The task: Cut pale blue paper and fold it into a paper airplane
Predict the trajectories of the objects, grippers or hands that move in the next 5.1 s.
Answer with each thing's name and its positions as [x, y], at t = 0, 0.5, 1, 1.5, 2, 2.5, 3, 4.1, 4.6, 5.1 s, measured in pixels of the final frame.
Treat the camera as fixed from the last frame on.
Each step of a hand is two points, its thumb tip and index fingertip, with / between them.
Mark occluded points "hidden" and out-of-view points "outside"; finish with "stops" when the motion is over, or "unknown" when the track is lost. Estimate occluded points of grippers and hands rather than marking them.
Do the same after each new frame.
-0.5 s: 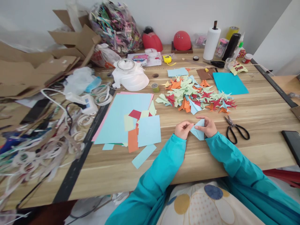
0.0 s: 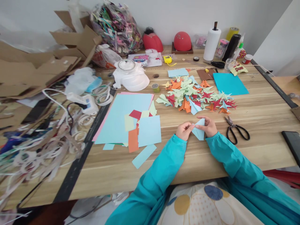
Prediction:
pale blue folded paper: [199, 129] [199, 131] [191, 132] [192, 133] [191, 133] [191, 132] [194, 128] [197, 122] stops
left hand: [196, 125]/[193, 130] [195, 125]/[193, 129] [192, 123]/[190, 125] [196, 128]/[192, 130] [194, 124]/[191, 129] [192, 122]/[190, 129] [194, 125]/[192, 121] [193, 125]/[191, 122] [194, 124]/[192, 123] [193, 124]/[191, 121]
right hand: [196, 127]/[197, 118] [197, 126]/[197, 116] [194, 130]/[194, 120] [193, 131]/[199, 133] [192, 132]/[199, 133] [193, 133]/[198, 132] [195, 125]/[200, 128] [194, 127]/[199, 115] [194, 125]/[199, 113] [193, 125]/[200, 111]

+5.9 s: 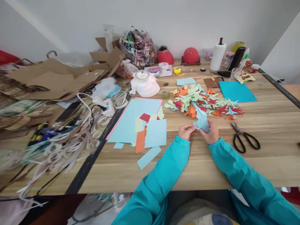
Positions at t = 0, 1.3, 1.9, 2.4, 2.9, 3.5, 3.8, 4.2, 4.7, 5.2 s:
pale blue folded paper: [202, 123] [202, 123] [197, 120] [197, 120] [197, 125] [196, 123] [195, 124] [195, 124] [198, 123] [198, 123]
left hand: [198, 128]/[196, 127] [195, 125]/[197, 129] [194, 126]/[195, 126] [196, 127]/[195, 127] [200, 133]/[198, 129] [199, 132]/[198, 128] [200, 132]/[198, 128] [201, 132]/[198, 129] [201, 132]/[199, 129] [201, 131]/[199, 134]
right hand: [199, 130]/[205, 119] [200, 128]/[205, 119] [201, 126]/[206, 117] [202, 126]/[204, 119] [200, 129]/[202, 123] [201, 126]/[200, 130] [200, 126]/[200, 130] [199, 127]/[200, 131] [199, 128]/[200, 129] [203, 124]/[202, 129]

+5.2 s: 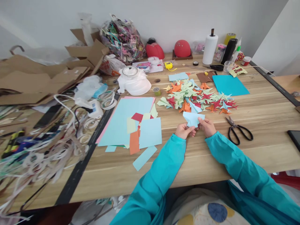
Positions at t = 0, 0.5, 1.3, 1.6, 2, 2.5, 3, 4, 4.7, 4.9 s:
left hand: [196, 127]/[194, 129] [199, 129]/[196, 131] [197, 128]/[195, 130] [197, 127]/[196, 129] [197, 127]/[196, 129] [197, 127]/[196, 129] [199, 128]/[198, 131] [195, 126]/[195, 126] [190, 120]/[192, 128] [188, 119]/[191, 127]
right hand: [198, 119]/[197, 124] [194, 124]/[197, 127] [193, 125]/[197, 133] [193, 125]/[199, 133] [195, 122]/[200, 132] [195, 122]/[198, 130] [195, 124]/[200, 133] [196, 123]/[198, 131] stops

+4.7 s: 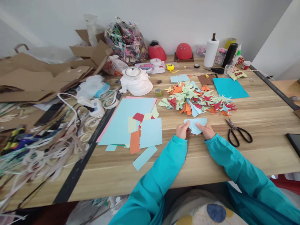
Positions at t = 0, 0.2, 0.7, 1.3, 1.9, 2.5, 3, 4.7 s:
left hand: [191, 121]/[192, 129] [189, 120]/[191, 129] [192, 123]/[192, 129] [195, 125]/[194, 130] [198, 129]/[197, 130] [199, 131]/[196, 131] [200, 131]/[197, 130] unknown
right hand: [196, 124]/[196, 131] [196, 124]/[197, 131] [197, 123]/[197, 131] [196, 124]/[197, 132] [198, 121]/[198, 134] [195, 125]/[196, 132] [200, 119]/[200, 131] [191, 131]/[191, 127]

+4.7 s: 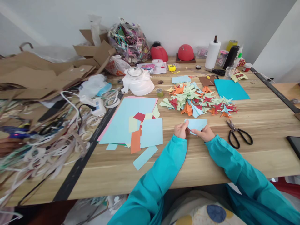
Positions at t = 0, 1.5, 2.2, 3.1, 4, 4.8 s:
pale blue folded paper: [196, 125] [196, 124] [196, 123] [195, 131] stops
right hand: [192, 132]/[192, 128] [201, 120]/[203, 131] [203, 118]/[199, 130] [196, 125]/[198, 124] [195, 126]/[197, 126] [195, 127]/[195, 128]

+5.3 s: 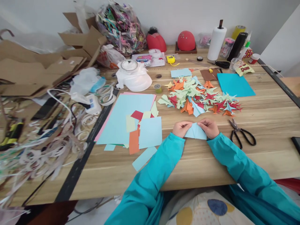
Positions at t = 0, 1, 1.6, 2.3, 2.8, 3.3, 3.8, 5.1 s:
right hand: [197, 124]/[198, 125] [199, 123]/[197, 121] [197, 126]/[196, 123] [197, 126]/[197, 123] [196, 124]/[197, 125] [197, 124]/[199, 124] [197, 123]/[199, 119] [197, 122]/[199, 127]

